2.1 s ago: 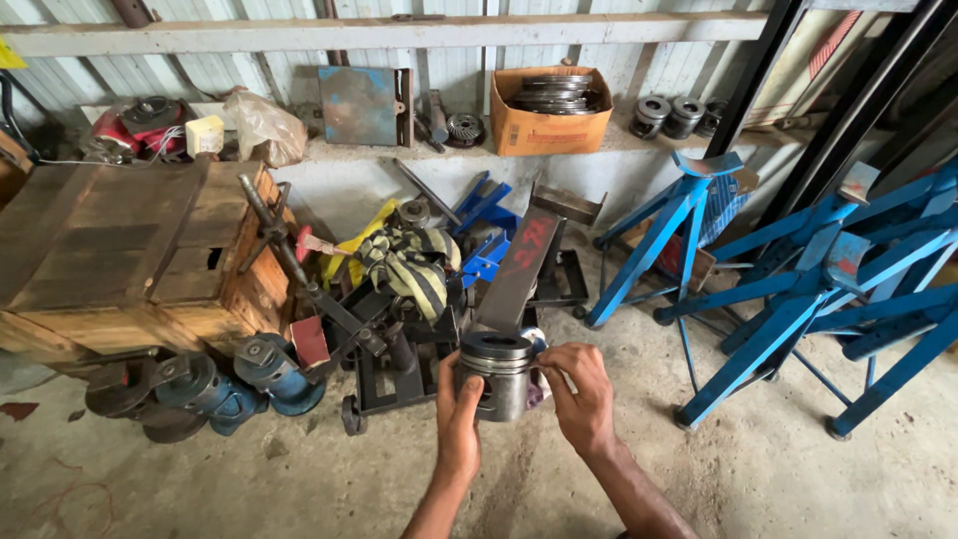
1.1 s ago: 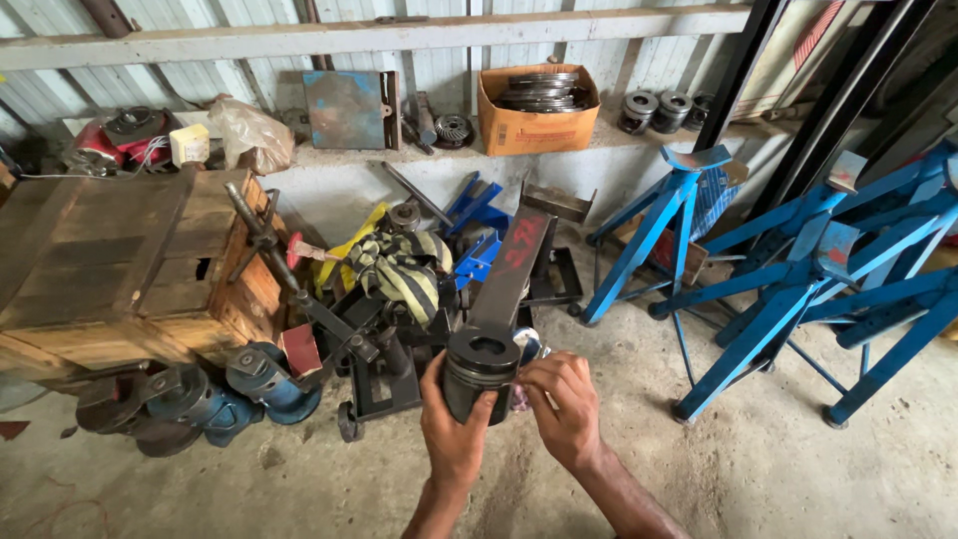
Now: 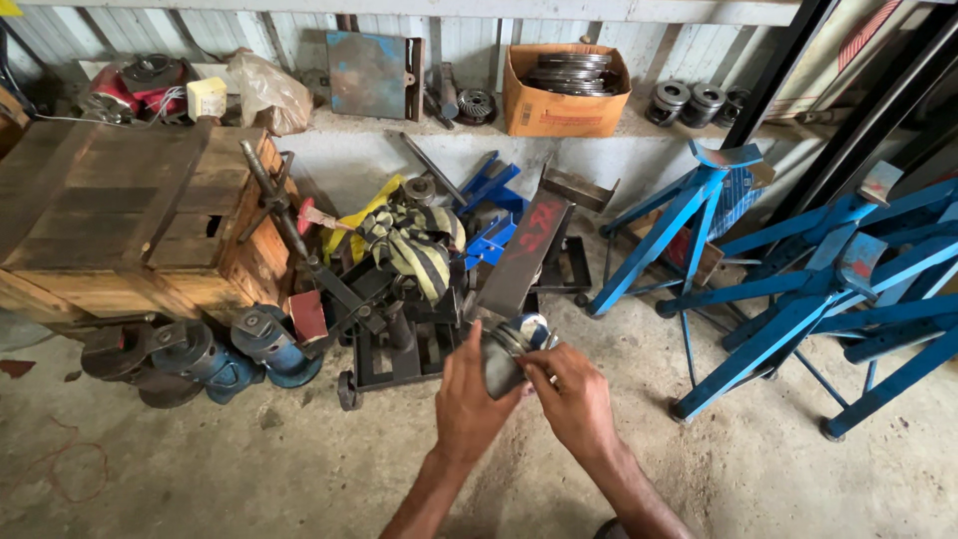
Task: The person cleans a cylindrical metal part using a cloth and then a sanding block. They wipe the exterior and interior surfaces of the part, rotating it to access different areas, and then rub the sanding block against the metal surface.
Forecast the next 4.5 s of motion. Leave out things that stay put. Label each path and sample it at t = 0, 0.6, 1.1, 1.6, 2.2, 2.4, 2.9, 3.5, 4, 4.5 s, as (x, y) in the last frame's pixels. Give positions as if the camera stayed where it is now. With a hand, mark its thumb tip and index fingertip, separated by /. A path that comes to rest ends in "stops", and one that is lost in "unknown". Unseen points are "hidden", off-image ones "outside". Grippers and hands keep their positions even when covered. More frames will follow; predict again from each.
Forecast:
grey metal engine piston: (503, 361) (502, 356) (495, 350) (487, 354) (496, 362) (498, 363) (507, 372) (525, 387) (514, 377) (502, 369)
left hand: (527, 388)/(474, 321) (525, 382)/(477, 318) (518, 377)/(467, 315) (516, 375)/(453, 315) (524, 389)/(474, 317) (522, 389)/(474, 320) (526, 396)/(492, 323) (538, 416)/(516, 337) (534, 397)/(497, 328) (531, 392)/(478, 328)

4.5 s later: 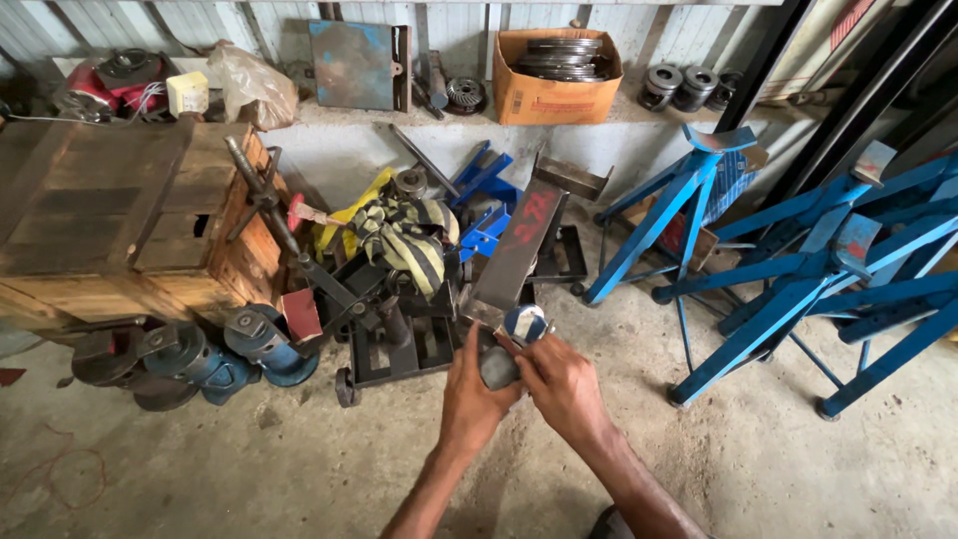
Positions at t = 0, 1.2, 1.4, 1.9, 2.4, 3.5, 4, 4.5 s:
grey metal engine piston: (497, 362) (494, 351) (471, 339) (530, 376) (523, 365) (469, 347) stops
folded red sandpaper: (510, 344) (514, 348) (533, 384) (541, 322) (559, 311) (524, 339) (497, 349) (498, 350)
left hand: (526, 385)/(473, 321) (517, 375)/(466, 308) (497, 363)/(432, 301) (543, 416)/(509, 340) (521, 379)/(483, 324) (444, 341)/(440, 331) (459, 346)/(437, 333) (469, 350)/(437, 337)
right hand: (521, 361)/(515, 347) (526, 371)/(530, 366) (542, 378)/(545, 379) (554, 343)/(539, 341) (566, 328)/(558, 331) (540, 345)/(530, 347) (511, 367)/(513, 357) (503, 374)/(509, 363)

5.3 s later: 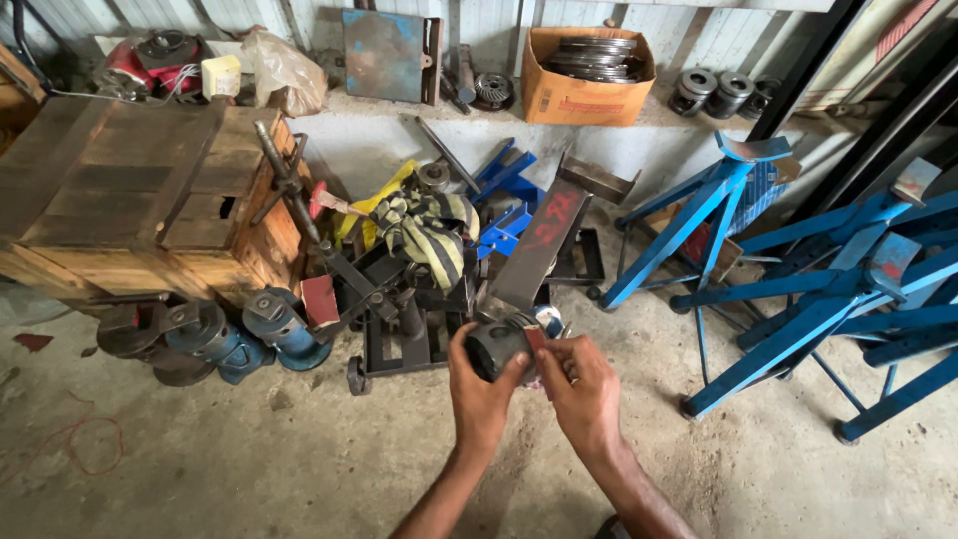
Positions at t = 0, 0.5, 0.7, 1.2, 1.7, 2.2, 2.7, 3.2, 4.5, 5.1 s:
grey metal engine piston: (500, 347) (498, 346) (511, 357) (511, 356) (529, 365) (521, 360) (485, 339) (494, 341) (490, 344) (504, 355)
folded red sandpaper: (536, 344) (534, 344) (540, 338) (542, 338) (550, 332) (547, 337) (538, 391) (529, 357) (533, 372) (543, 364)
left hand: (523, 356)/(477, 324) (514, 351)/(474, 325) (529, 360)/(488, 331) (533, 363)/(490, 326) (553, 385)/(510, 333) (545, 375)/(502, 329) (470, 331)/(450, 316) (495, 346)/(465, 322) (490, 341)/(458, 326) (519, 358)/(484, 328)
right hand: (540, 353)/(547, 347) (538, 359)/(543, 356) (546, 347)/(550, 347) (548, 347)/(552, 348) (557, 337)/(562, 338) (553, 343)/(555, 347) (535, 376)/(534, 374) (531, 368)/(538, 363) (525, 368)/(530, 366) (543, 353)/(546, 360)

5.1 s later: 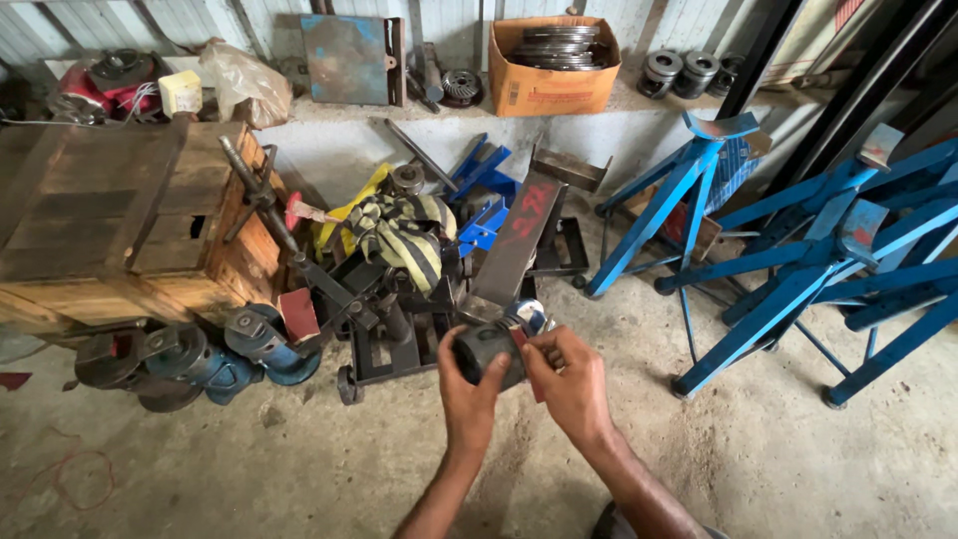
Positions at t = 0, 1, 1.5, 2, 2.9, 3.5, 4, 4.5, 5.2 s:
grey metal engine piston: (489, 353) (464, 337) (465, 338) (464, 342) (472, 351) (471, 350) (476, 346) (479, 349) (473, 341)
folded red sandpaper: (528, 359) (504, 383) (520, 378) (538, 349) (497, 346) (511, 354) (512, 348) (525, 353) (509, 341)
left hand: (504, 356)/(469, 327) (443, 330)/(429, 322) (437, 335)/(431, 316) (434, 335)/(438, 323) (448, 342)/(442, 342) (473, 347)/(446, 339) (482, 346)/(448, 335) (494, 348)/(455, 331) (484, 343)/(445, 328)
right hand: (527, 349)/(532, 355) (507, 381)/(519, 381) (528, 362)/(534, 344) (534, 357)/(527, 343) (509, 367)/(499, 339) (506, 358)/(509, 354) (513, 355)/(516, 349) stops

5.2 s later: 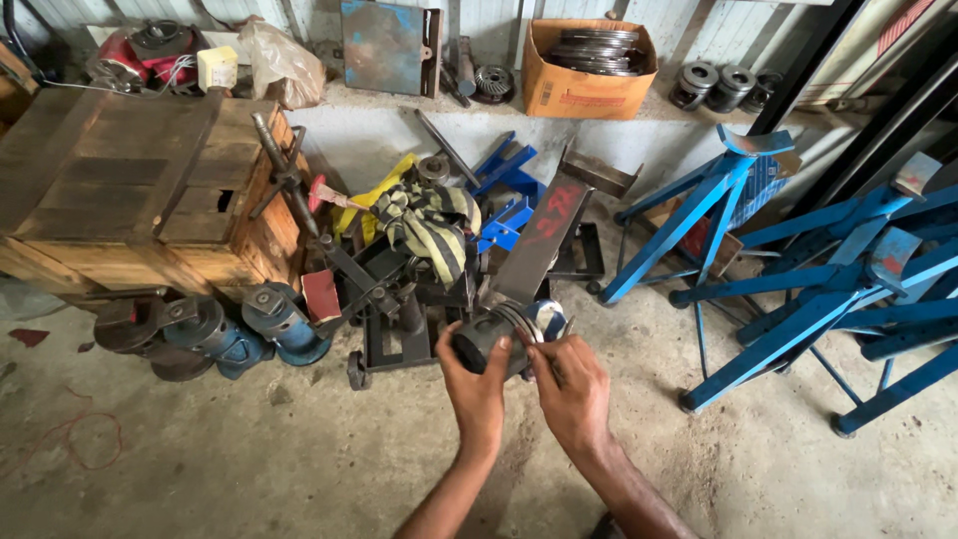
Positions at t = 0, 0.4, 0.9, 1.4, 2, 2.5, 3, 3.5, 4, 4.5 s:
grey metal engine piston: (491, 338) (511, 350) (509, 353) (498, 345) (503, 345) (496, 341) (498, 343) (487, 349) (488, 353) (508, 369)
folded red sandpaper: (528, 341) (536, 329) (536, 329) (535, 358) (541, 368) (537, 365) (534, 345) (522, 376) (514, 369) (535, 346)
left hand: (504, 341)/(464, 324) (541, 365)/(486, 327) (536, 364)/(486, 328) (495, 346)/(468, 331) (496, 339)/(474, 327) (495, 338)/(467, 326) (516, 352)/(471, 324) (458, 335)/(467, 333) (448, 334)/(485, 336) (499, 351)/(490, 344)
right hand: (532, 352)/(537, 349) (544, 342)/(547, 343) (543, 344)/(549, 346) (528, 360)/(535, 362) (528, 356)/(535, 356) (527, 362)/(535, 363) (534, 354)/(543, 357) (510, 370)/(518, 369) (511, 372)/(515, 368) (533, 357)/(538, 355)

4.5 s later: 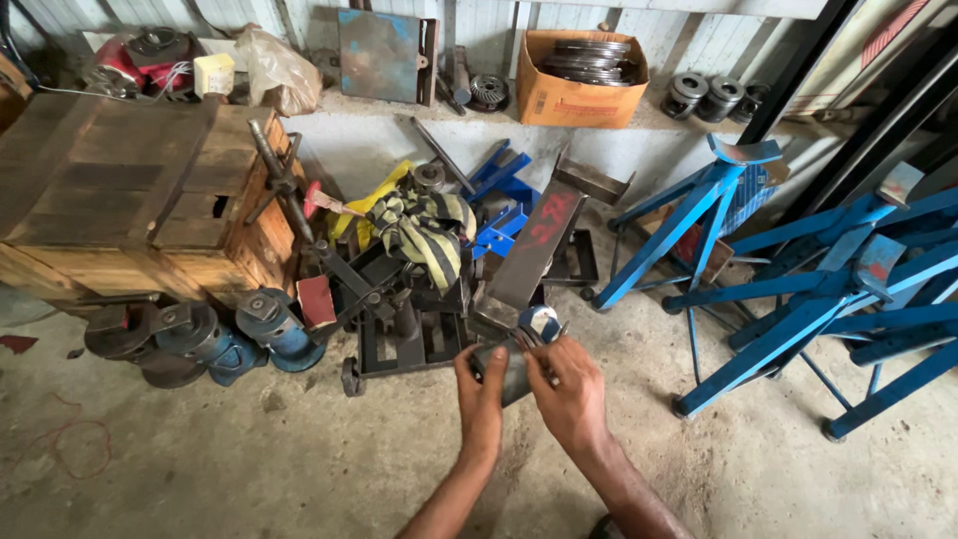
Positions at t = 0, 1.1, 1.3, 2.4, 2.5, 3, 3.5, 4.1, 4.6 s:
grey metal engine piston: (504, 371) (501, 365) (495, 360) (493, 357) (493, 357) (495, 358) (491, 357) (500, 361) (493, 348)
left hand: (495, 353)/(486, 347) (485, 349)/(483, 341) (484, 347)/(472, 334) (495, 347)/(470, 331) (495, 347)/(471, 331) (498, 347)/(474, 331) (489, 342)/(469, 333) (507, 353)/(478, 334) (493, 344)/(466, 325)

